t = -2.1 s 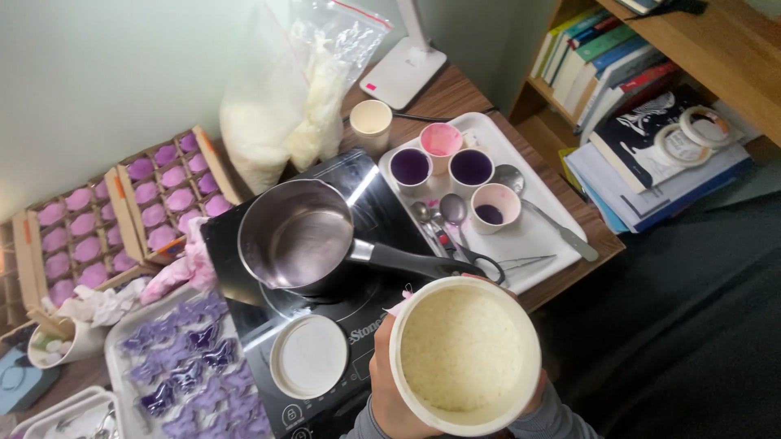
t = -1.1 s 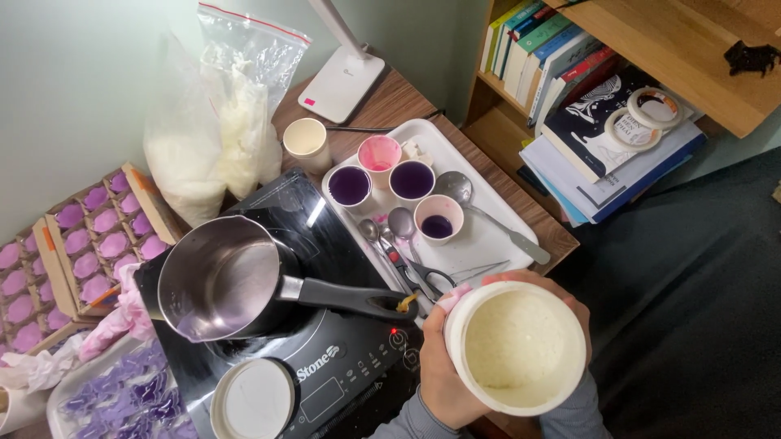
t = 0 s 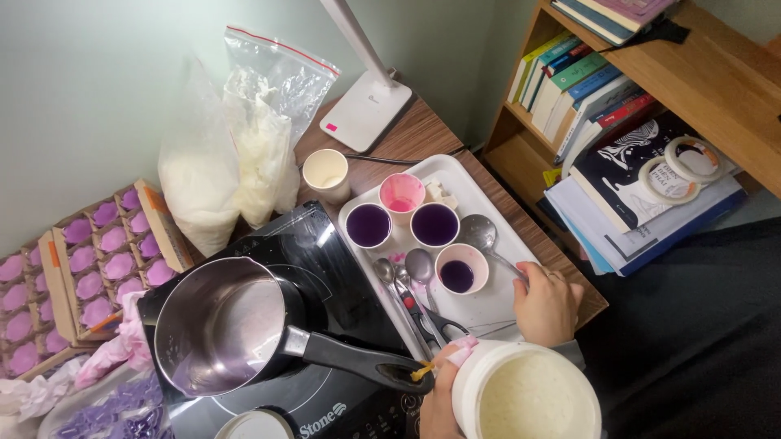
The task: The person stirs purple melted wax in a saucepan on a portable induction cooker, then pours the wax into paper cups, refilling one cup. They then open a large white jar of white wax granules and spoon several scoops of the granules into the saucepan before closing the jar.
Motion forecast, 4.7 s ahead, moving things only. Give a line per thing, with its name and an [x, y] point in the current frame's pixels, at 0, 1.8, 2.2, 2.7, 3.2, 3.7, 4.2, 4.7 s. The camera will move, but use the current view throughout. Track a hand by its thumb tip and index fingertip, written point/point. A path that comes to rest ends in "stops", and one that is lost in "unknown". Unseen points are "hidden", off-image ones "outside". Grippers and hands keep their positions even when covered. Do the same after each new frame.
large white plastic jar: [527, 394] outside outside outside outside outside outside outside
large metal ladle spoon: [502, 260] [216, 350] [104, 408] outside outside outside outside outside
left hand: [506, 404]/[459, 346] outside outside outside outside outside outside outside
right hand: [516, 282]/[519, 266] [293, 351]/[291, 326] [203, 400]/[190, 366] outside/[127, 418] outside/[132, 393] [99, 425]/[95, 394] outside/[11, 432] [66, 368]/[58, 355]

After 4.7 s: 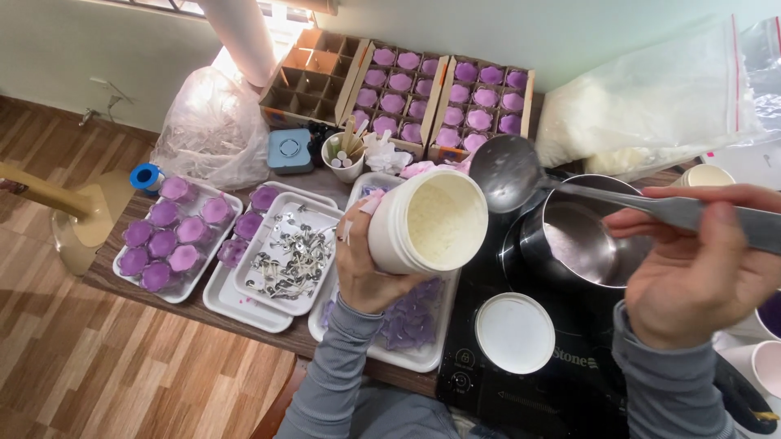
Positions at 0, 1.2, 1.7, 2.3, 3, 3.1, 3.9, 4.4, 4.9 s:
large white plastic jar: [427, 222] [465, 227] [507, 219] [464, 207] [432, 181] [427, 181] [433, 185] [457, 178] [470, 175]
large metal ladle spoon: [604, 198] [534, 230] [588, 218] [530, 187] [530, 187] [530, 187] [527, 203] [580, 196] [601, 199]
left hand: [441, 265]/[374, 198] [451, 262]/[418, 195] [492, 266]/[457, 190] [459, 242]/[414, 184] [365, 200]/[384, 185] [358, 192]/[394, 169] [387, 170]/[413, 153] [417, 161]/[440, 147] [429, 158]/[455, 145]
right hand: [723, 207]/[707, 189] [592, 215]/[581, 206] [602, 195]/[601, 168] [504, 225]/[489, 209] [486, 208]/[475, 188] [479, 212]/[481, 170] [557, 207]/[532, 202] [608, 197]/[588, 207] [612, 200]/[592, 212]

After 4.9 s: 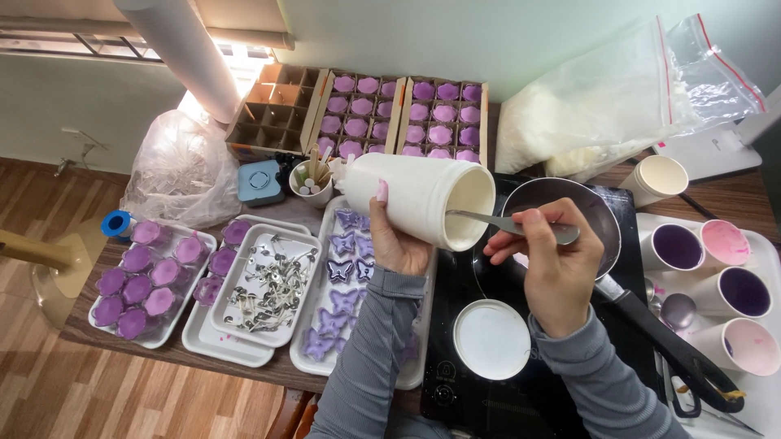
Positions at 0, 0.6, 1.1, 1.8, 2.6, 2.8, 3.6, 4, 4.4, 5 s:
large white plastic jar: [419, 199] [436, 205] [443, 199] [452, 192] [446, 192] [445, 193] [447, 196] stops
large metal ladle spoon: [488, 218] [533, 225] [586, 231] [636, 237] [610, 258] [610, 261] [659, 248] [561, 244] [547, 247] [558, 234]
left hand: [376, 187]/[402, 172] [397, 192]/[419, 179] [411, 189]/[431, 176] [427, 182]/[440, 172] [418, 183]/[431, 172] [416, 184]/[431, 173] [411, 186]/[433, 173] [414, 187]/[438, 174] stops
right hand: [535, 210]/[521, 223] [598, 208]/[576, 223] [651, 218]/[625, 232] [731, 238]/[696, 251] [650, 264]/[638, 262] [627, 282]/[618, 269] outside/[744, 286] [574, 279]/[574, 258] [579, 253]/[560, 243] [614, 238]/[590, 236]

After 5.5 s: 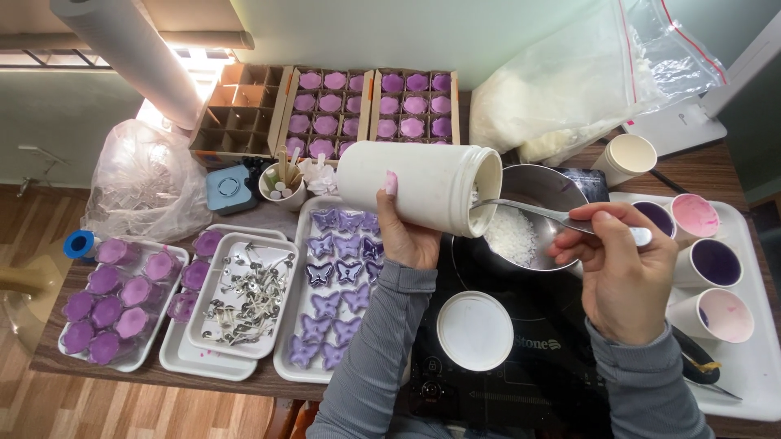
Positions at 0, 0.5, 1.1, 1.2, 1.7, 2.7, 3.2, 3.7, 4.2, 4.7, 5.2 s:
large white plastic jar: [419, 187] [427, 180] [421, 182] [422, 183] [418, 184] [406, 191] [398, 197] [395, 197] [397, 196] [403, 194] [412, 184]
large metal ladle spoon: [537, 210] [587, 214] [591, 227] [579, 231] [580, 230] [458, 225] [462, 220] [485, 213] [491, 219] [504, 219] [564, 215]
left hand: [386, 181]/[404, 168] [400, 175]/[412, 160] [387, 177]/[404, 162] [386, 179]/[404, 161] [382, 180]/[402, 164] [360, 185]/[389, 167] [352, 191]/[382, 172] [349, 193]/[376, 173] [349, 193]/[377, 175] [356, 191]/[381, 173] [375, 186]/[393, 165]
right hand: [605, 216]/[580, 216] [675, 226]/[643, 231] [667, 237]/[639, 238] [637, 235]/[616, 234] [624, 249]/[615, 239] [485, 260]/[479, 236] [512, 216]/[488, 217] [547, 211]/[522, 211] [556, 215]/[530, 218] [577, 218]/[549, 218] [655, 224]/[624, 227]

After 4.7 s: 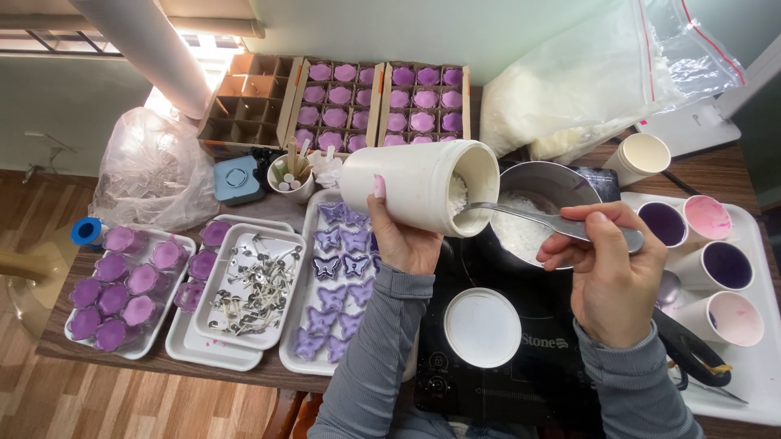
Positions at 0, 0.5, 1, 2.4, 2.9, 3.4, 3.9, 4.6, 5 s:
large white plastic jar: [420, 187] [429, 176] [430, 173] [426, 183] [435, 188] [436, 193] [436, 190] [422, 186] [421, 187]
large metal ladle spoon: [525, 215] [587, 212] [635, 220] [643, 223] [531, 231] [513, 223] [513, 222] [536, 214] [530, 218]
left hand: [373, 182]/[397, 164] [392, 177]/[409, 156] [400, 177]/[414, 157] [387, 176]/[409, 160] [391, 178]/[418, 160] [392, 181]/[420, 164] [395, 182]/[421, 167] [381, 181]/[401, 166] [378, 183]/[399, 164]
right hand: [601, 215]/[572, 214] [684, 224]/[650, 226] [750, 250]/[714, 251] [758, 260]/[723, 256] [584, 257]/[572, 244] [573, 225]/[550, 225] [565, 223]/[542, 221] [608, 221]/[582, 218] [601, 220]/[576, 218]

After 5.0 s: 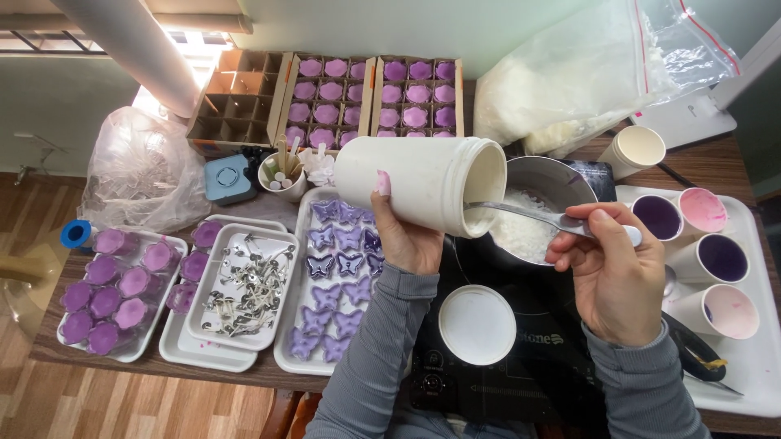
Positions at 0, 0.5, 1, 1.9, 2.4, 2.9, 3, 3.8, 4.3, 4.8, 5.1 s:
large white plastic jar: [420, 183] [416, 183] [412, 177] [423, 183] [422, 185] [411, 197] [408, 199] [431, 228] [454, 249] [461, 223] [463, 221]
large metal ladle spoon: [531, 212] [540, 207] [611, 208] [583, 236] [640, 193] [484, 244] [474, 246] [510, 259] [517, 273] [492, 256] [492, 245]
left hand: [377, 179]/[397, 160] [372, 179]/[395, 161] [375, 176]/[394, 157] [380, 178]/[406, 161] [376, 180]/[404, 162] [358, 195]/[394, 173] [353, 196]/[392, 173] [365, 224]/[416, 201] [384, 239]/[442, 218] [395, 238]/[454, 230] [405, 247]/[484, 246]
right hand: [603, 214]/[578, 212] [620, 212]/[593, 211] [721, 237]/[693, 244] [618, 277]/[614, 254] [775, 259]/[729, 248] [543, 293]/[536, 271] [520, 299]/[517, 276] [586, 266]/[571, 259] [587, 259]/[575, 265] [539, 226]/[526, 241] [531, 209]/[523, 225]

